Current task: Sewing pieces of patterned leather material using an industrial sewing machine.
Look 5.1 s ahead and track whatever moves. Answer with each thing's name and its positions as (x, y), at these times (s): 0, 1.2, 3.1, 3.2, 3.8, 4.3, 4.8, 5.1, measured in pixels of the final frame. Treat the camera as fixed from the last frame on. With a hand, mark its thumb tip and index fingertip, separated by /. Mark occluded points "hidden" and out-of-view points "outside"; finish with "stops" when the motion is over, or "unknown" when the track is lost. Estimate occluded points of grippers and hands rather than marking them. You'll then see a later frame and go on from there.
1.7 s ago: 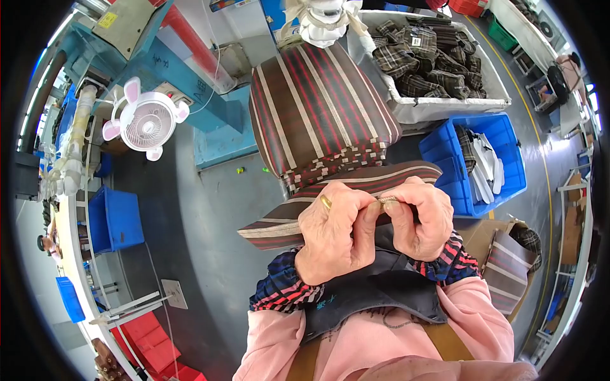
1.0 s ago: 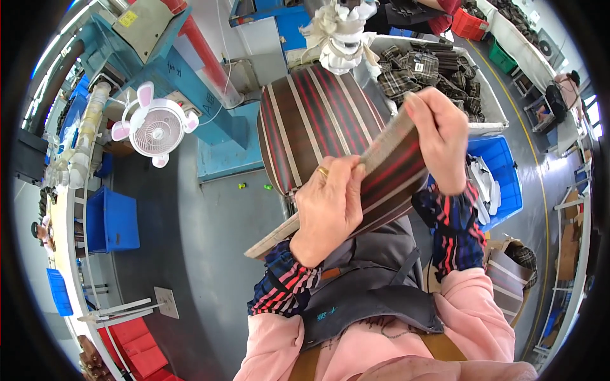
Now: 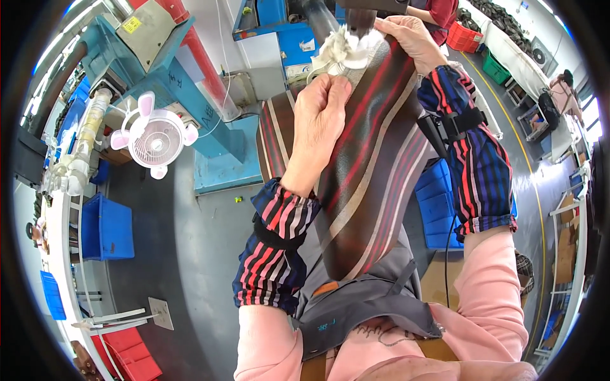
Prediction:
brown striped leather piece: (374, 157) (364, 168) (376, 145) (377, 139) (380, 136) (357, 157) (353, 220) (351, 256)
left hand: (342, 80)/(345, 96) (333, 105)/(339, 120) (342, 80)/(341, 95) (343, 88)/(337, 103) (339, 88)/(338, 104) (301, 156)/(303, 178) (282, 241)/(280, 251) (324, 256)/(323, 259)
right hand: (374, 21)/(374, 34) (361, 30)/(360, 32) (390, 9)/(389, 13) (400, 8)/(399, 13) (410, 7)/(411, 11) (378, 21)/(376, 26) (431, 88)/(420, 79) (379, 241)/(370, 208)

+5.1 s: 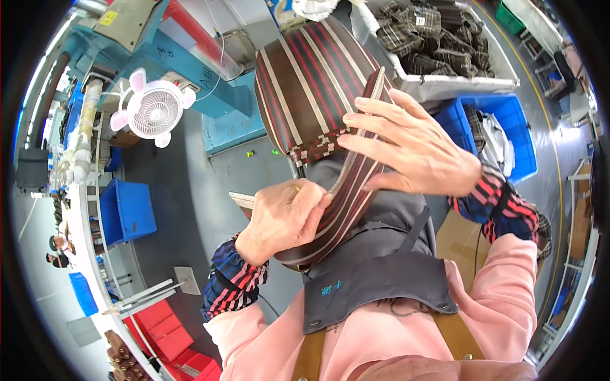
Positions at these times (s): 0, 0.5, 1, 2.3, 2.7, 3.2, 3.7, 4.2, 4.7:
brown striped leather piece: (343, 195) (471, 146) (503, 263) hidden hidden hidden hidden hidden hidden
brown striped leather piece: (313, 86) (313, 86) (313, 86) (313, 86) (314, 81) (305, 84) (303, 84) (328, 69) (324, 131)
left hand: (315, 197)/(314, 200) (255, 100)/(251, 100) (368, 167)/(365, 164) (260, 164)/(263, 164) (275, 135)/(284, 139) (253, 134)/(248, 136) (247, 134)/(240, 134) (305, 162)/(303, 143) (379, 260)/(397, 239)
right hand: (376, 177)/(357, 137) (546, 212)/(545, 208) (492, 286)/(486, 295) (329, 101)/(347, 78) (331, 100)/(348, 78) (332, 100)/(349, 78) (333, 100)/(348, 78) (342, 102)/(348, 79) (315, 152)/(305, 125)

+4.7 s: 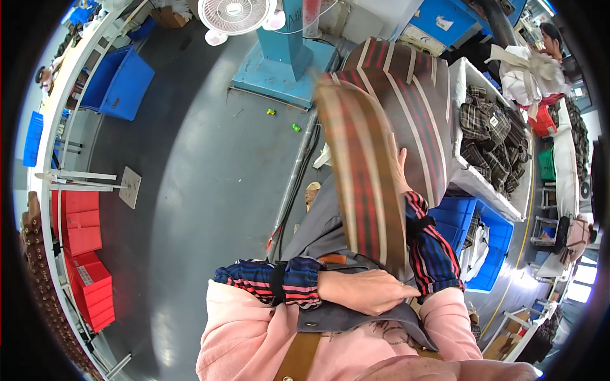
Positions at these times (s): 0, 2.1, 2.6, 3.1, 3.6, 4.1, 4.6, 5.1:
brown striped leather piece: (386, 152) (384, 173) (378, 179) (389, 191) (396, 203) (395, 204) (395, 204) (398, 210)
left hand: (398, 299)/(419, 288) (334, 134)/(336, 135) (344, 142)/(337, 147) (404, 165)/(402, 159) (430, 187)/(440, 170) (430, 194)/(438, 189) (443, 204)/(445, 206) (457, 217)/(463, 214)
right hand: (368, 165)/(377, 135) (353, 136)/(353, 122) (359, 151)/(360, 140) (416, 179)/(427, 171) (440, 192)/(453, 185) (436, 202)/(452, 193) (440, 212)/(463, 203) (454, 222)/(473, 214)

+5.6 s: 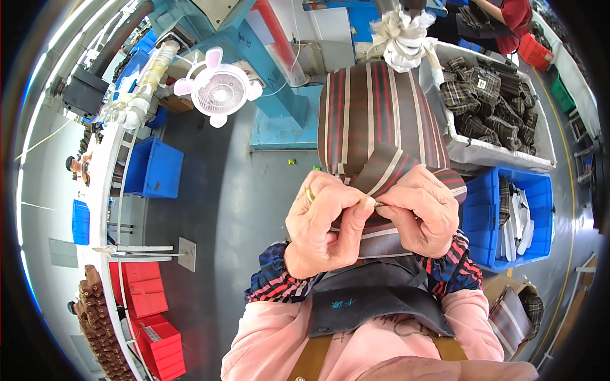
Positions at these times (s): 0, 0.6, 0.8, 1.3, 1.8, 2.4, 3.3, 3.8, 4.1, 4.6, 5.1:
brown striped leather piece: (379, 211) (392, 205) (393, 208) (405, 195) (400, 161) (402, 150) (402, 135) (397, 131) (401, 135) (397, 135) (394, 170)
left hand: (371, 197)/(366, 198) (389, 204)/(388, 183) (390, 199)/(389, 189) (393, 180)/(389, 185) (402, 83)/(398, 84) (401, 68)/(393, 76) (398, 53)/(397, 63) (387, 47)/(391, 56) (380, 47)/(382, 58) (380, 57)/(382, 67) (399, 115)/(398, 113)
right hand: (377, 206)/(384, 196) (404, 191)/(409, 189) (395, 200)/(403, 191) (398, 191)/(409, 185) (415, 100)/(418, 104) (421, 85)/(418, 88) (427, 68)/(427, 75) (421, 58)/(416, 63) (413, 56)/(409, 61) (417, 68)/(415, 76) (412, 139)/(413, 139)

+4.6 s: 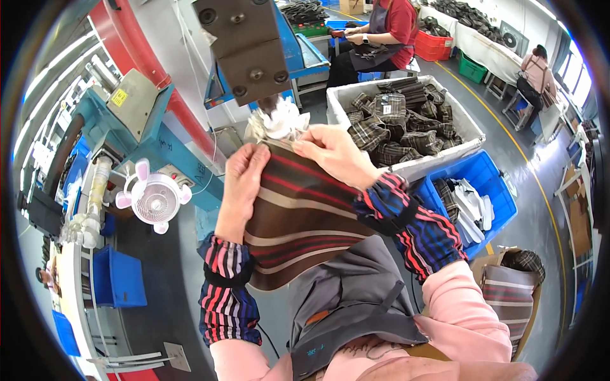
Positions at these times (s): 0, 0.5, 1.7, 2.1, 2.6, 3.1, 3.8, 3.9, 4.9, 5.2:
brown striped leather piece: (300, 211) (304, 242) (306, 212) (297, 206) (296, 215) (298, 218) (303, 238) (303, 243) (314, 276) (320, 278)
left hand: (266, 150)/(271, 159) (291, 198)/(292, 195) (278, 158)/(280, 168) (266, 142)/(274, 147) (266, 147)/(274, 151) (270, 146)/(276, 152) (280, 196)/(272, 185) (284, 203)/(276, 185) (271, 260)/(263, 267) (281, 266)/(276, 269)
right hand: (298, 149)/(300, 154) (310, 212)/(311, 211) (312, 143)/(317, 146) (299, 129)/(303, 135) (302, 133)/(306, 141) (307, 132)/(310, 143) (318, 180)/(319, 184) (317, 187)/(317, 188) (300, 256)/(297, 244) (300, 263)/(299, 252)

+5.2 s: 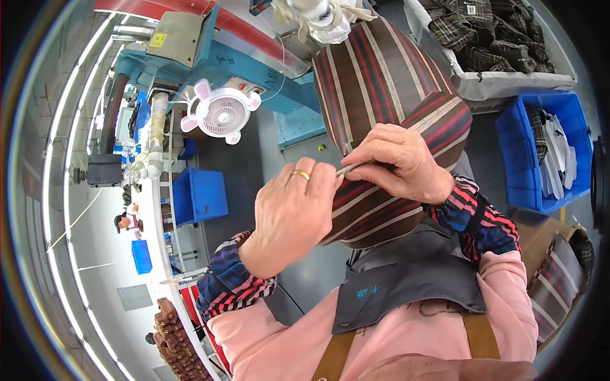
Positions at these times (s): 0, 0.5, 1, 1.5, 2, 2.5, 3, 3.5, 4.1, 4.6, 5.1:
brown striped leather piece: (376, 198) (372, 216) (384, 216) (379, 216) (370, 199) (357, 103) (322, 105) (325, 116) (332, 119) (348, 205) (357, 218)
left hand: (331, 177)/(322, 181) (330, 204)/(329, 203) (327, 199)/(329, 193) (329, 205)/(326, 208) (335, 162)/(320, 163) (304, 33)/(307, 39) (288, 27)/(290, 36) (294, 29)/(305, 32) (295, 52)/(296, 62) (351, 141)/(339, 143) (349, 149)/(326, 160)
right hand: (355, 175)/(354, 161) (364, 195)/(362, 182) (355, 194)/(356, 183) (368, 196)/(373, 183) (388, 165)/(396, 158) (379, 29)/(388, 38) (351, 19)/(352, 27) (350, 17)/(354, 26) (352, 32)/(358, 37) (370, 147)/(371, 141) (402, 173)/(408, 165)

